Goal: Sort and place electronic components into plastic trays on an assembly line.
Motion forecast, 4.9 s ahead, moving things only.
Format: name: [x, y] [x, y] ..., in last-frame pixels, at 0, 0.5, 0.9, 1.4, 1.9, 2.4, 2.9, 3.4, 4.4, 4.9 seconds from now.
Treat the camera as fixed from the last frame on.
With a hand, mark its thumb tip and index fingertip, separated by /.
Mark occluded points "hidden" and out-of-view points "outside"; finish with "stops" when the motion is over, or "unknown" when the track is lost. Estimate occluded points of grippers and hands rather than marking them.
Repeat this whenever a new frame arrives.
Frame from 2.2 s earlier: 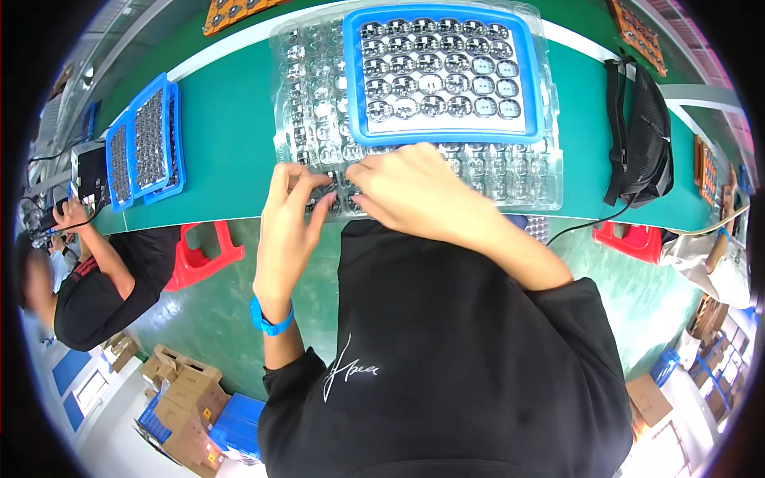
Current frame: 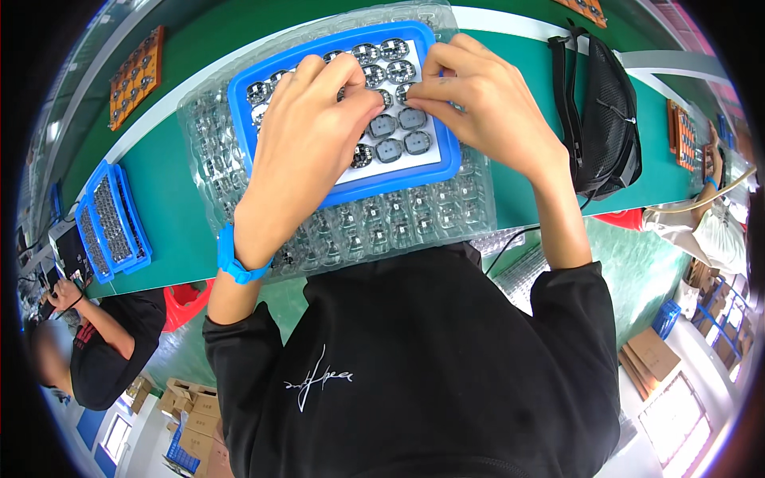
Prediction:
round chrome component: hidden hidden [254, 278] [273, 268] [319, 198] [370, 132] [383, 126] [379, 124] [388, 124] [389, 125]
round chrome component: hidden hidden [272, 273] [288, 267] [403, 122] [409, 118] [409, 119] [404, 116] [406, 115] [413, 117]
left hand: [362, 112]/[367, 104] [372, 107]/[367, 100] [231, 192]/[223, 184] [283, 280]/[275, 269] [314, 211]/[309, 202] [374, 143]/[369, 134] [384, 137]/[383, 130] [382, 134]/[378, 127] [374, 132]/[376, 121] [372, 139]/[375, 128]
right hand: [421, 104]/[417, 92] [417, 105]/[411, 92] [409, 109]/[406, 92] [306, 277]/[301, 265] [432, 124]/[424, 112] [429, 125]/[423, 111] [425, 128]/[421, 114] [423, 125]/[421, 113] [417, 126]/[421, 117] [411, 141]/[412, 105]

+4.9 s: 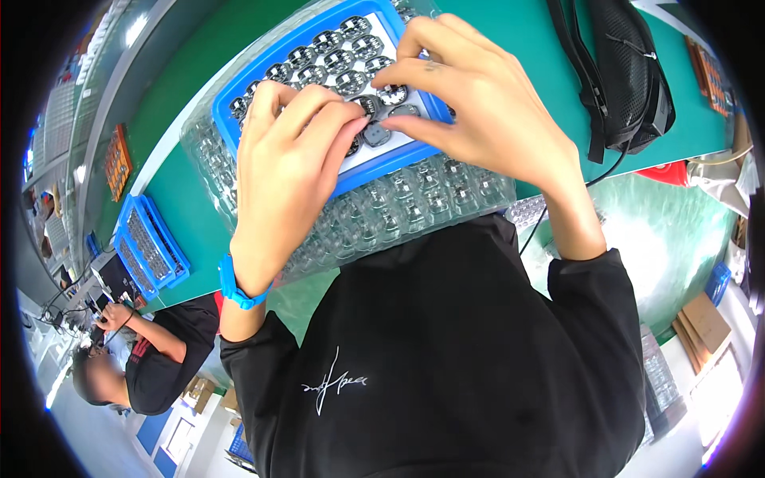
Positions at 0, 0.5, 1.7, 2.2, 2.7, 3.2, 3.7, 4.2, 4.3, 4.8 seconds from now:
round chrome component: [367, 108] [379, 166] hidden hidden [364, 104] stops
round chrome component: hidden hidden hidden [209, 142] [212, 144] [342, 148] [382, 135] [381, 127] stops
round chrome component: hidden hidden hidden [209, 115] [188, 120] [407, 116] stops
left hand: [356, 125]/[354, 113] [363, 193]/[357, 176] [373, 128]/[363, 111] [205, 157]/[191, 150] [212, 148]/[209, 141] [334, 175]/[319, 166] [379, 155]/[373, 146] [377, 149]/[374, 136] [375, 146]/[372, 136] [377, 142]/[372, 134]
right hand: [396, 118]/[381, 81] [396, 192]/[372, 147] [450, 120]/[429, 66] [210, 110]/[210, 101] [192, 110]/[199, 94] [442, 127]/[425, 116] [428, 126]/[415, 117] [431, 126]/[424, 115] stops

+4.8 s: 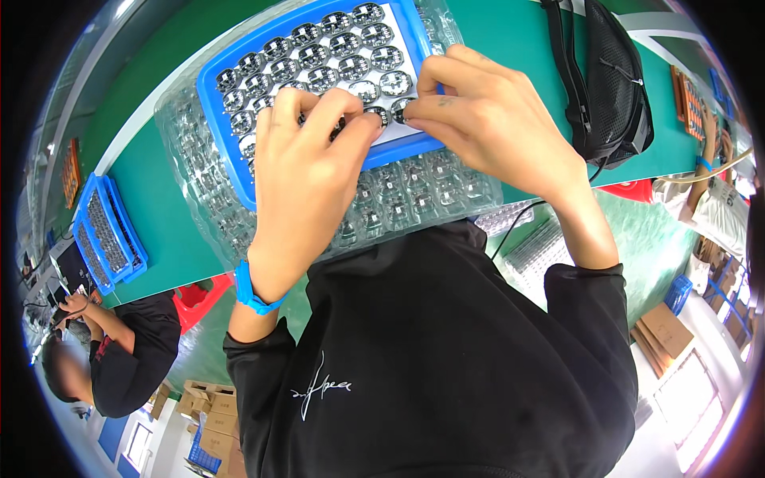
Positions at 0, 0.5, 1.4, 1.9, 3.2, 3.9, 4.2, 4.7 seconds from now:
blue tray of components: [320, 90] [320, 94] outside outside stops
clear plastic blister tray: [323, 127] [323, 127] [323, 127] [323, 127] [314, 113] [322, 140] [289, 151] [283, 136]
round chrome component: [374, 117] [376, 125] outside hidden hidden hidden hidden hidden
round chrome component: [404, 111] [408, 116] outside hidden hidden hidden hidden hidden
bunch of chrome components: hidden hidden hidden hidden [200, 122] [195, 130] [191, 134] [198, 128]
round chrome component: hidden hidden hidden hidden [259, 225] [251, 232] stops
round chrome component: hidden hidden hidden hidden [270, 246] [261, 253] stops
left hand: [368, 135]/[366, 126] [214, 130]/[206, 122] outside outside [194, 213]/[192, 178] [186, 210]/[185, 185] [203, 192]/[197, 170] [198, 194]/[196, 172]
right hand: [424, 126]/[422, 113] [433, 79]/[429, 37] outside outside [508, 27]/[492, 20] [521, 21]/[505, 15] [422, 16]/[403, 6] [204, 135]/[198, 118]

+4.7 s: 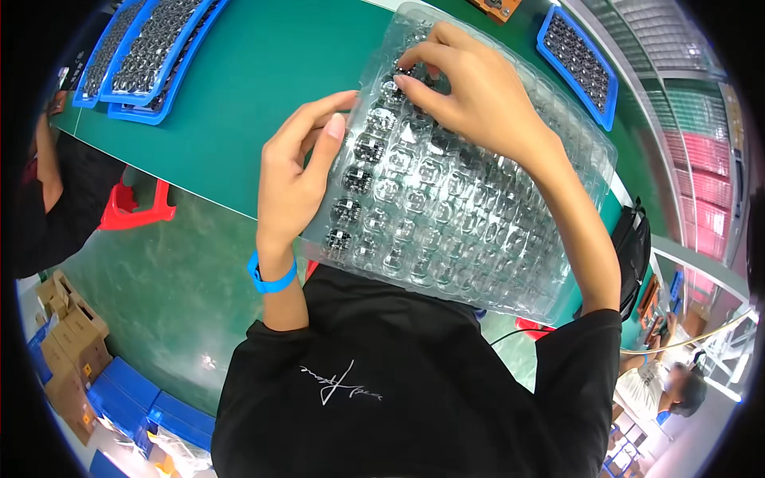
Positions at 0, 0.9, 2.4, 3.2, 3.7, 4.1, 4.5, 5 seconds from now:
clear plastic blister tray: [460, 161] [458, 167] [459, 177] [454, 180] [451, 177] [455, 173] stops
bunch of chrome components: [404, 68] [396, 90] [380, 113] [375, 143] [373, 142] [380, 150] [376, 171] [370, 172]
round chrome component: [345, 212] [351, 211] [353, 201] [356, 207] stops
left hand: [342, 118]/[351, 94] [345, 118]/[356, 96] [348, 110]/[357, 90] [360, 112]/[362, 92] stops
right hand: [405, 81]/[412, 61] [400, 95]/[406, 86] [385, 120]/[394, 110] [383, 158]/[391, 152] [371, 162]/[387, 155] [386, 170]/[391, 165] [378, 192]/[387, 191] [372, 192]/[381, 184]

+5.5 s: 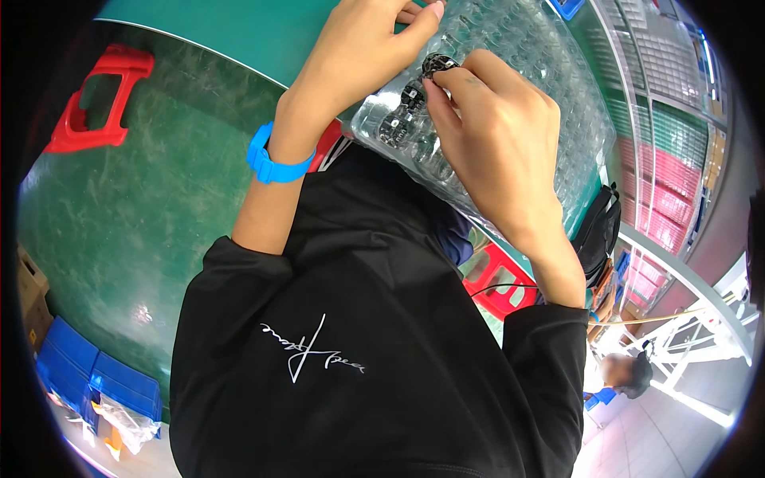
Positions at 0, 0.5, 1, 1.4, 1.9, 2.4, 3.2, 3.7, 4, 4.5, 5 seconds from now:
clear plastic blister tray: [493, 98] [488, 98] [492, 106] [489, 118] [501, 116] stops
bunch of chrome components: [439, 68] [439, 66] [437, 67] [436, 68] [541, 156] [554, 183] [396, 268] [409, 248] [417, 253] [401, 243] [387, 231]
round chrome component: [414, 97] [412, 96] [404, 95] [398, 95] [406, 102] [399, 66] [417, 277] [409, 257] hidden hidden hidden
round chrome component: [394, 130] [392, 130] [384, 125] [389, 128] [426, 115] [426, 115] hidden hidden hidden [391, 89] [400, 257]
left hand: [449, 5]/outside [446, 4]/outside [433, 4]/outside [440, 8]/outside [404, 87]/[423, 67] [377, 70]/[394, 66] [401, 266]/[429, 256] [399, 276]/[421, 264] [389, 187]/[420, 174] [366, 100]/[381, 85] [380, 270]/[413, 259]
right hand: [430, 86]/[443, 85] [435, 85]/[447, 82] [431, 101]/[429, 93] [453, 88]/[466, 86] [543, 165]/[546, 161] [554, 185]/[557, 177] [409, 284]/[390, 243] [425, 221]/[396, 229] [420, 217]/[414, 252] [401, 195]/[391, 245] [396, 197]/[372, 225]

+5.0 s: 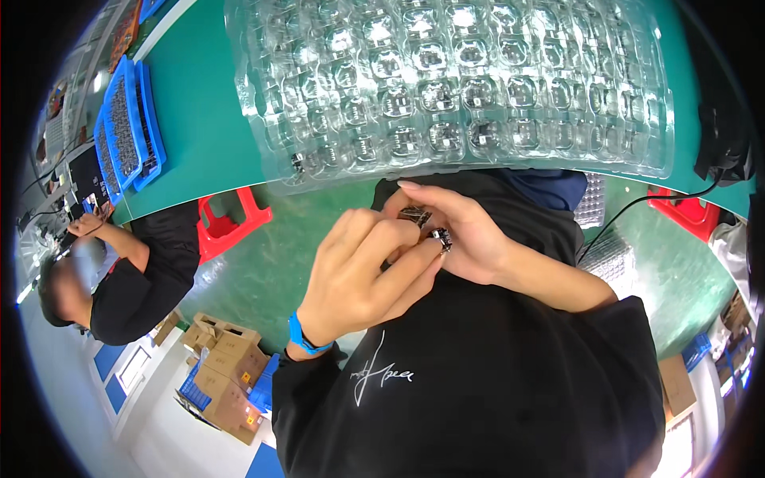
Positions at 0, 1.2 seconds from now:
bunch of chrome components: [416, 217] [514, 220]
left hand: [421, 260]/[432, 243] [489, 154]/[505, 97]
right hand: [411, 179]/[393, 222] [500, 179]/[505, 213]

